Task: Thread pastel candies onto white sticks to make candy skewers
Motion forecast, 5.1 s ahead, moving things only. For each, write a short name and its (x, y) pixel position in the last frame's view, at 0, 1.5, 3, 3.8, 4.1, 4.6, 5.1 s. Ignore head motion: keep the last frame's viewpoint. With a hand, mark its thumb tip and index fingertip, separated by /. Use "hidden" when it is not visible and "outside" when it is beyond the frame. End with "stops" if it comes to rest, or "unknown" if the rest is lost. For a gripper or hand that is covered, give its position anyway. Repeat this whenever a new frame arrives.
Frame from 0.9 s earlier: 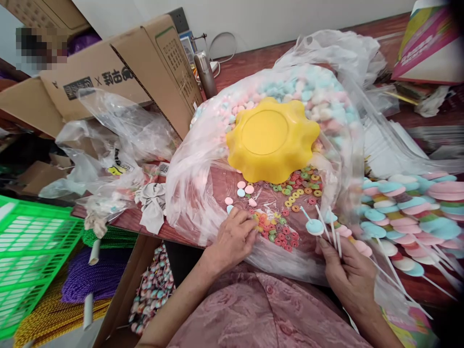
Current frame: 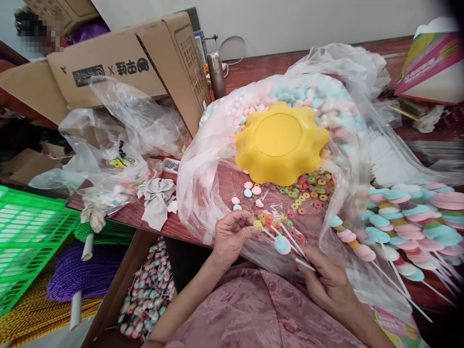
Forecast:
bunch of white sticks: (294, 244) (321, 259) (336, 243) (277, 238) (281, 236) (279, 241) (278, 239)
pastel candy skewer with blue base: (282, 245) (304, 243) (321, 238) (269, 237) stops
yellow ring candy: (258, 224) (302, 240) (319, 235) (264, 232) (267, 232) hidden hidden
small blue and white marshmallow: (237, 208) (237, 208) (239, 204) (245, 216) (247, 218) (265, 233) hidden
left hand: (260, 232)/(252, 218) (290, 234)/(285, 222) (245, 205)/(243, 194) (248, 217)/(244, 210) (254, 225)/(246, 217) (251, 229)/(264, 226) (257, 243)/(277, 232)
right hand: (302, 260)/(288, 251) (311, 254)/(302, 249) (325, 255)/(321, 244) (288, 252)/(275, 255) (291, 254)/(284, 263) (283, 256)/(271, 255) (281, 253)/(274, 261)

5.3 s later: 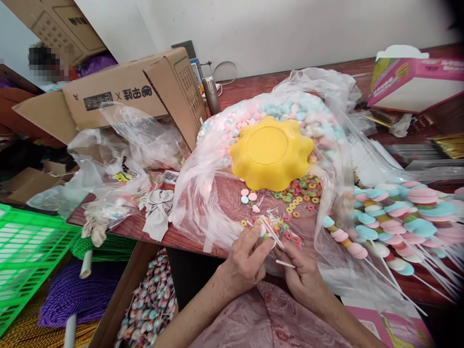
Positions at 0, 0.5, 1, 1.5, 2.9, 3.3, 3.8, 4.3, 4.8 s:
bunch of white sticks: (276, 240) (368, 244) (355, 250) (343, 262) (289, 239) (306, 238) (325, 242) (321, 260) (333, 240)
pastel candy skewer with blue base: (265, 236) (346, 235) (335, 241) (324, 246) (279, 239) (294, 240) (315, 238) (306, 240) (317, 237)
left hand: (257, 255)/(275, 240) (278, 229)/(297, 215) (298, 212)/(299, 213) (294, 219)/(291, 222) (278, 250)/(277, 234) (283, 248)/(284, 234) (241, 202)/(247, 199) (254, 196)/(256, 199) (253, 203)/(258, 203)
right hand: (281, 252)/(271, 255) (346, 253)/(343, 264) (342, 260)/(340, 271) (334, 262)/(328, 255) (291, 256)/(283, 258) (305, 256)/(302, 266) (323, 256)/(317, 248) (319, 259)/(314, 249) (324, 253)/(318, 256)

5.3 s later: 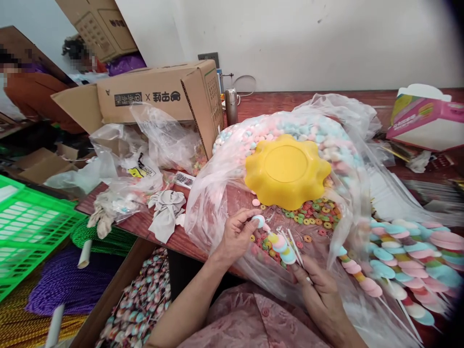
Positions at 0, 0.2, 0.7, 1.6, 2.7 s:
bunch of white sticks: (296, 250) (286, 248) (293, 272) (292, 271) (295, 261)
pastel candy skewer with blue base: (282, 248) (274, 245) (278, 248) (279, 251) (273, 250)
left hand: (261, 220)/(264, 213) (261, 227)/(260, 221) (265, 233)/(262, 223) (264, 252)/(282, 249) (260, 229)/(264, 231)
right hand: (293, 266)/(293, 279) (288, 264)/(288, 279) (293, 268)/(284, 265) (289, 267)/(283, 274) (298, 274)/(293, 286)

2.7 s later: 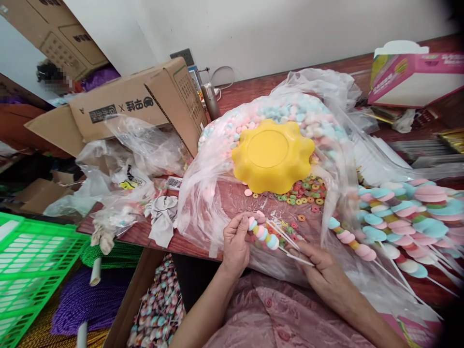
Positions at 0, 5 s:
left hand: (248, 217)/(254, 218) (221, 204)/(222, 195)

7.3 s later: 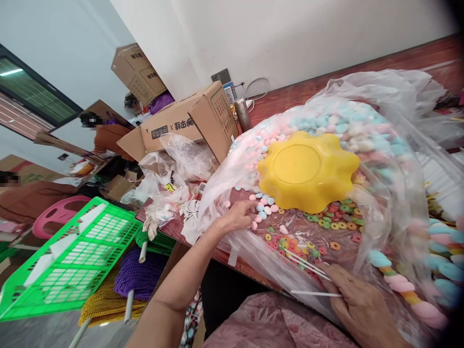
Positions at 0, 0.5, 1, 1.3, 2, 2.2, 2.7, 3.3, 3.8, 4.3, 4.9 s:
bunch of white sticks: (309, 267) (310, 266) (316, 264) (341, 265) (329, 261) (325, 259) (331, 262) (332, 253) (329, 254) (305, 272) (282, 264)
left hand: (250, 216)/(259, 211) (240, 213)/(244, 209) (250, 210)/(253, 208) (245, 216)/(248, 215) (267, 222)/(275, 223) (266, 227)/(274, 226) (266, 222)/(274, 220) (269, 223)/(278, 220) (268, 221)/(277, 216) (265, 236)/(267, 228) (255, 234)/(256, 227)
right hand: (332, 280)/(313, 268) (329, 278)/(313, 268) (327, 276)/(312, 263) (332, 271)/(323, 257) (325, 270)/(317, 254) (323, 269)/(316, 252) (328, 267)/(320, 248) (330, 264)/(323, 246) (328, 265)/(320, 247) (317, 288)/(298, 265) (302, 284)/(280, 253)

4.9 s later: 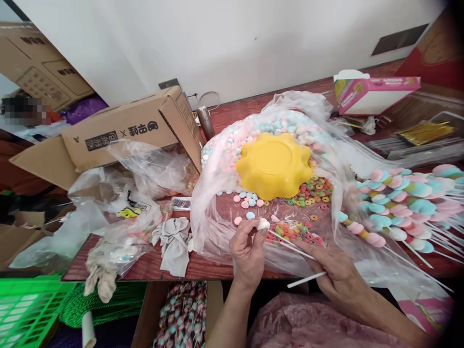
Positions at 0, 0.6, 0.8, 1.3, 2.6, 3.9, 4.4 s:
bunch of white sticks: (294, 247) (334, 271) (352, 271) (352, 247) (369, 240) (338, 256) (356, 239)
pink and white marshmallow: (263, 225) (316, 239) (340, 236) (322, 217) (343, 231) (321, 250) (340, 239)
left hand: (263, 229)/(262, 222) (313, 247)/(327, 247) (334, 247)/(353, 242) (323, 222)/(322, 209) (304, 214)/(305, 214) (324, 248)/(302, 225) (258, 225)/(258, 226)
right hand: (314, 258)/(291, 238) (339, 287)/(318, 263) (351, 281)/(326, 259) (348, 256)/(331, 237) (351, 248)/(340, 240) (325, 262)/(314, 249) (349, 252)/(338, 244)

